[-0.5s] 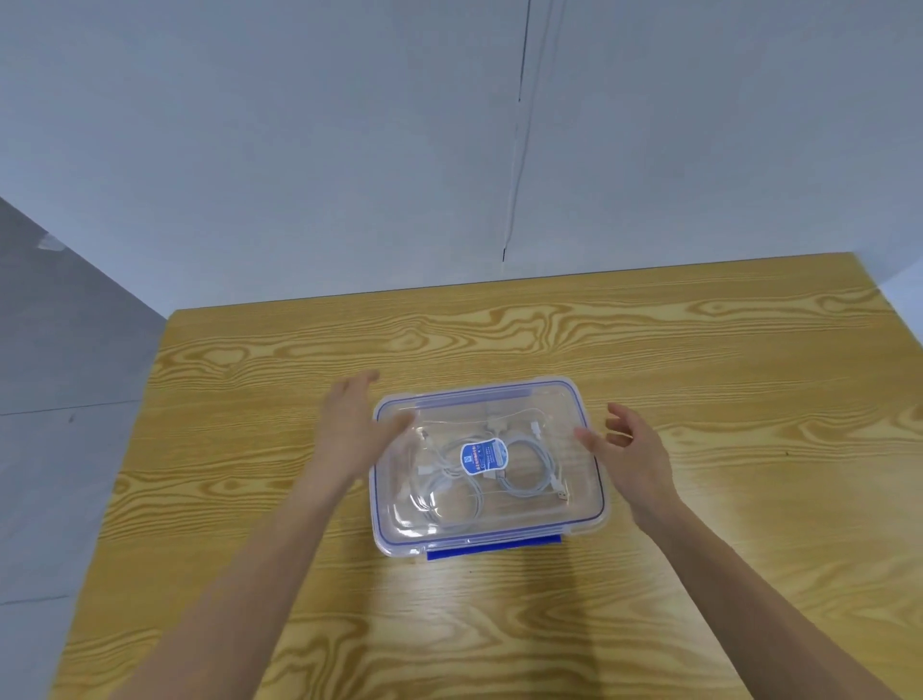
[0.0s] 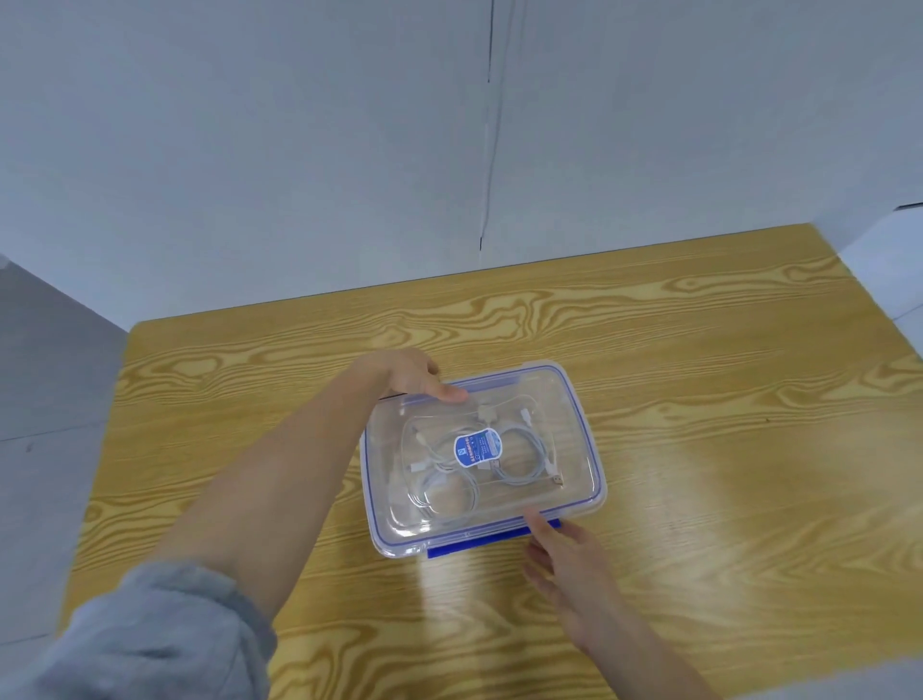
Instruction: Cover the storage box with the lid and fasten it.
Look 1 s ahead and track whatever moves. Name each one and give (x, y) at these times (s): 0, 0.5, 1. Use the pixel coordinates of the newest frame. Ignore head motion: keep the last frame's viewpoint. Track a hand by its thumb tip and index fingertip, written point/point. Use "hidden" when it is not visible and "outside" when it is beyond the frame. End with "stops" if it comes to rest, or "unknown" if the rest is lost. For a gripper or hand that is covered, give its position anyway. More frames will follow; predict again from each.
left hand: (469, 396)/(437, 372) (468, 399)/(441, 391) (466, 396)/(454, 393)
right hand: (520, 518)/(545, 522) (490, 502)/(484, 529) (472, 507)/(469, 525)

